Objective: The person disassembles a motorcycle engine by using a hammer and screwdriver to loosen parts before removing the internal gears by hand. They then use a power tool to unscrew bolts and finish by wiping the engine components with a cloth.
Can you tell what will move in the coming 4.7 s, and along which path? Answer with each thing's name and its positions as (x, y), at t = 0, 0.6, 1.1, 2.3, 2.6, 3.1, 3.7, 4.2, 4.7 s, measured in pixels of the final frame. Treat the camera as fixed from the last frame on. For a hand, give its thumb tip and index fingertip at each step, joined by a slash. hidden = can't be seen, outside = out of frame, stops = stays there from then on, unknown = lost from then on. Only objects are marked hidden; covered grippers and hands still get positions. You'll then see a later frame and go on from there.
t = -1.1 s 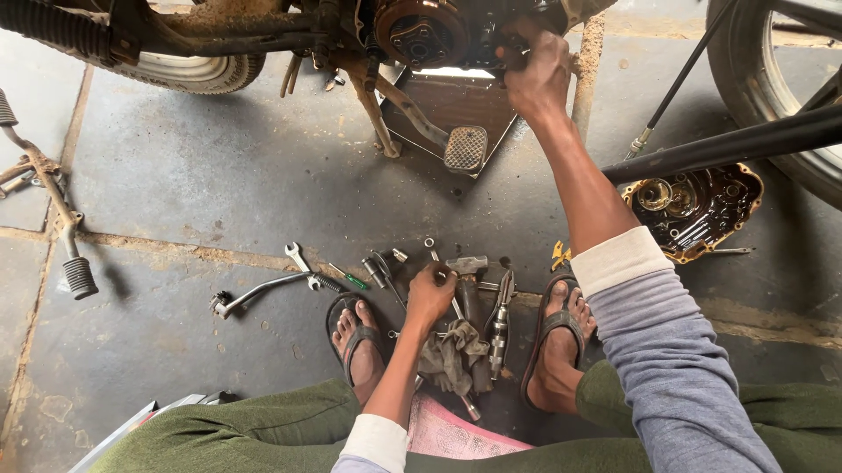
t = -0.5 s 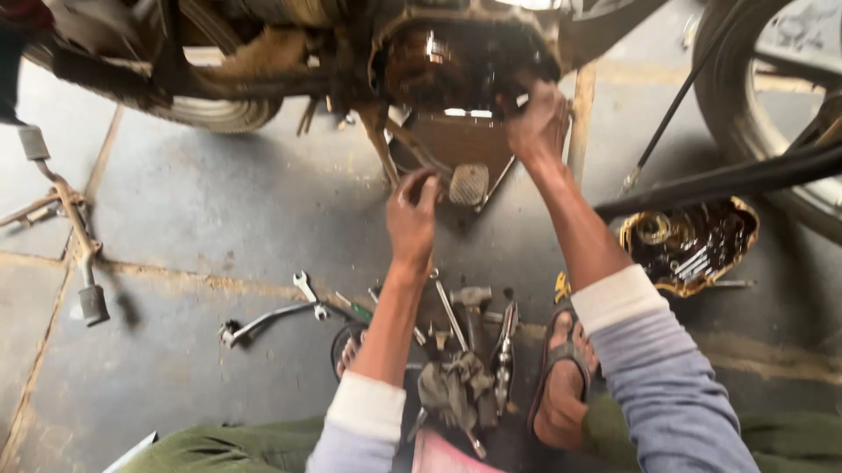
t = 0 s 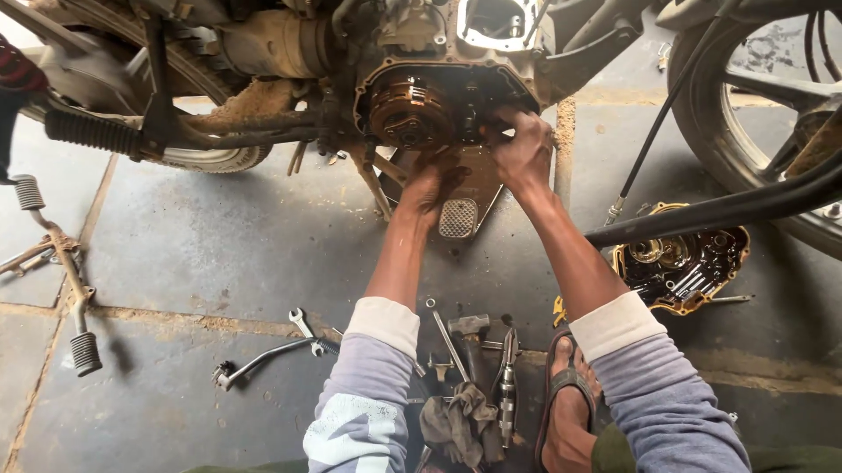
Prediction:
dark metal engine gear: (497, 129) (491, 137) (527, 219) hidden hidden hidden hidden hidden hidden
dirty grey cloth rag: (460, 424) (460, 424) (460, 424) (485, 419) (488, 430) (472, 415) outside (516, 472) (516, 472)
orange cordless impact driver: hidden hidden (744, 452) (744, 452) (744, 452) (744, 452) (744, 452) (744, 452) outside
left hand: (458, 156)/(459, 142) (463, 159)/(459, 149) (460, 192)/(456, 174) (463, 436)/(469, 391) (480, 412)/(478, 396) (405, 382)/(395, 332) (306, 321)/(296, 296) (366, 323)/(364, 293) (414, 295)/(412, 263)
right hand: (487, 125)/(487, 116) (492, 136)/(488, 121) (528, 231)/(527, 198) (730, 235)/(734, 223) (663, 329)/(634, 303) (479, 394)/(449, 388) outside/(488, 472) (697, 403)/(686, 372) outside/(792, 456)

